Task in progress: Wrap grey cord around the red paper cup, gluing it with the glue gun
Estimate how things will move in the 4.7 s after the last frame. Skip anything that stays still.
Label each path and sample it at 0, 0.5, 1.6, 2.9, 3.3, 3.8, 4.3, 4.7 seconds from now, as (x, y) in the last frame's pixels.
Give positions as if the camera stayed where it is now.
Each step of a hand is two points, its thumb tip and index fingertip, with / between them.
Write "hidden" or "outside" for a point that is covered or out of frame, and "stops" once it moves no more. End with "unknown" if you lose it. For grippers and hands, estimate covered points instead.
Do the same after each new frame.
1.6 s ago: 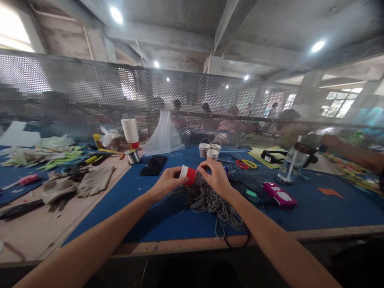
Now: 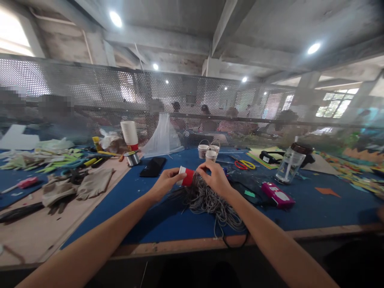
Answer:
red paper cup: (188, 177) (184, 171) (181, 169) stops
blue glue gun: (225, 171) (219, 170) (209, 153) (207, 160) (206, 160) (202, 167) stops
left hand: (186, 174)/(189, 175) (180, 169)/(182, 169) (176, 165)/(177, 168) stops
right hand: (196, 169)/(196, 172) (217, 166)/(219, 166) (211, 160)/(212, 158) (201, 166)/(203, 167) (200, 166)/(201, 171) (195, 172)/(198, 173) stops

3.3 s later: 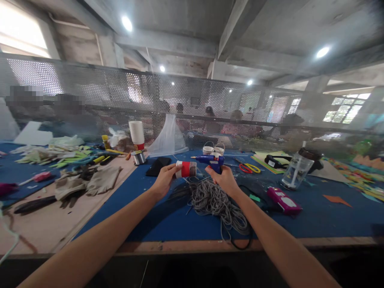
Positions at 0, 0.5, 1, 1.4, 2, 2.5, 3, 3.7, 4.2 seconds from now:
blue glue gun: (212, 162) (207, 169) stops
right hand: (205, 168)/(206, 173) (201, 173)/(203, 174) stops

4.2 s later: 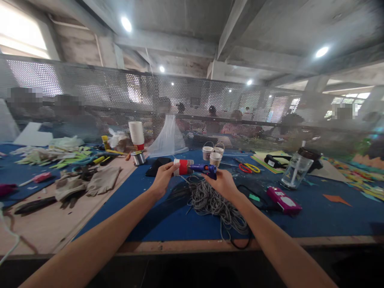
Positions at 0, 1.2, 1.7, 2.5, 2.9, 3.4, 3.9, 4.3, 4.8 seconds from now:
red paper cup: (184, 166) (184, 167) (185, 169) (189, 170) (191, 173) (192, 176) stops
blue glue gun: (206, 170) (210, 164) (218, 162) hidden hidden (230, 175) stops
left hand: (180, 163)/(181, 165) (181, 163)/(182, 166) (181, 164)/(182, 167) (185, 171)/(187, 169) (190, 174)/(191, 173) (192, 178)/(193, 176) (193, 181)/(195, 178) stops
right hand: (202, 175)/(204, 173) (203, 170)/(206, 167) (215, 164)/(218, 170) (207, 166)/(207, 165) (200, 172)/(200, 173) stops

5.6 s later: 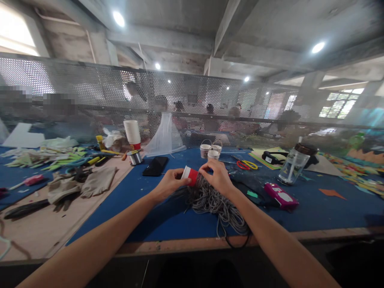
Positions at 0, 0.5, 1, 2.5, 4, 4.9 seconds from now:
red paper cup: (191, 177) (192, 177) (187, 172) (183, 167) (183, 165) (181, 165)
blue glue gun: (227, 172) (227, 172) (227, 172) hidden (211, 155) (204, 164)
left hand: (191, 181)/(193, 177) (191, 182)/(193, 178) (186, 174)/(188, 172) (179, 164)/(181, 165) stops
right hand: (199, 170)/(199, 171) (199, 171)/(199, 172) (197, 171)/(196, 164) (209, 164)/(209, 166) (206, 163)/(207, 163) (199, 170)/(203, 171)

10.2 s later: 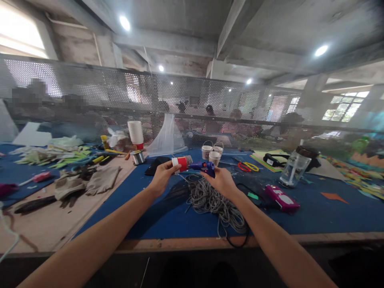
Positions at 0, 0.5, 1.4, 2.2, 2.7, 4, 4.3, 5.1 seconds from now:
red paper cup: (182, 164) (182, 163) (183, 166) (186, 169) (189, 171) (191, 175) stops
blue glue gun: (205, 167) (204, 168) (215, 158) (222, 171) (227, 172) stops
left hand: (180, 165)/(181, 162) (180, 165)/(181, 162) (181, 168)/(181, 164) (183, 170)/(184, 166) (187, 172)/(188, 169) (191, 177)/(193, 172) stops
right hand: (201, 173)/(204, 170) (201, 173)/(203, 170) (212, 161)/(212, 166) (220, 170)/(225, 172) (198, 173)/(198, 170) (198, 168)/(198, 170) stops

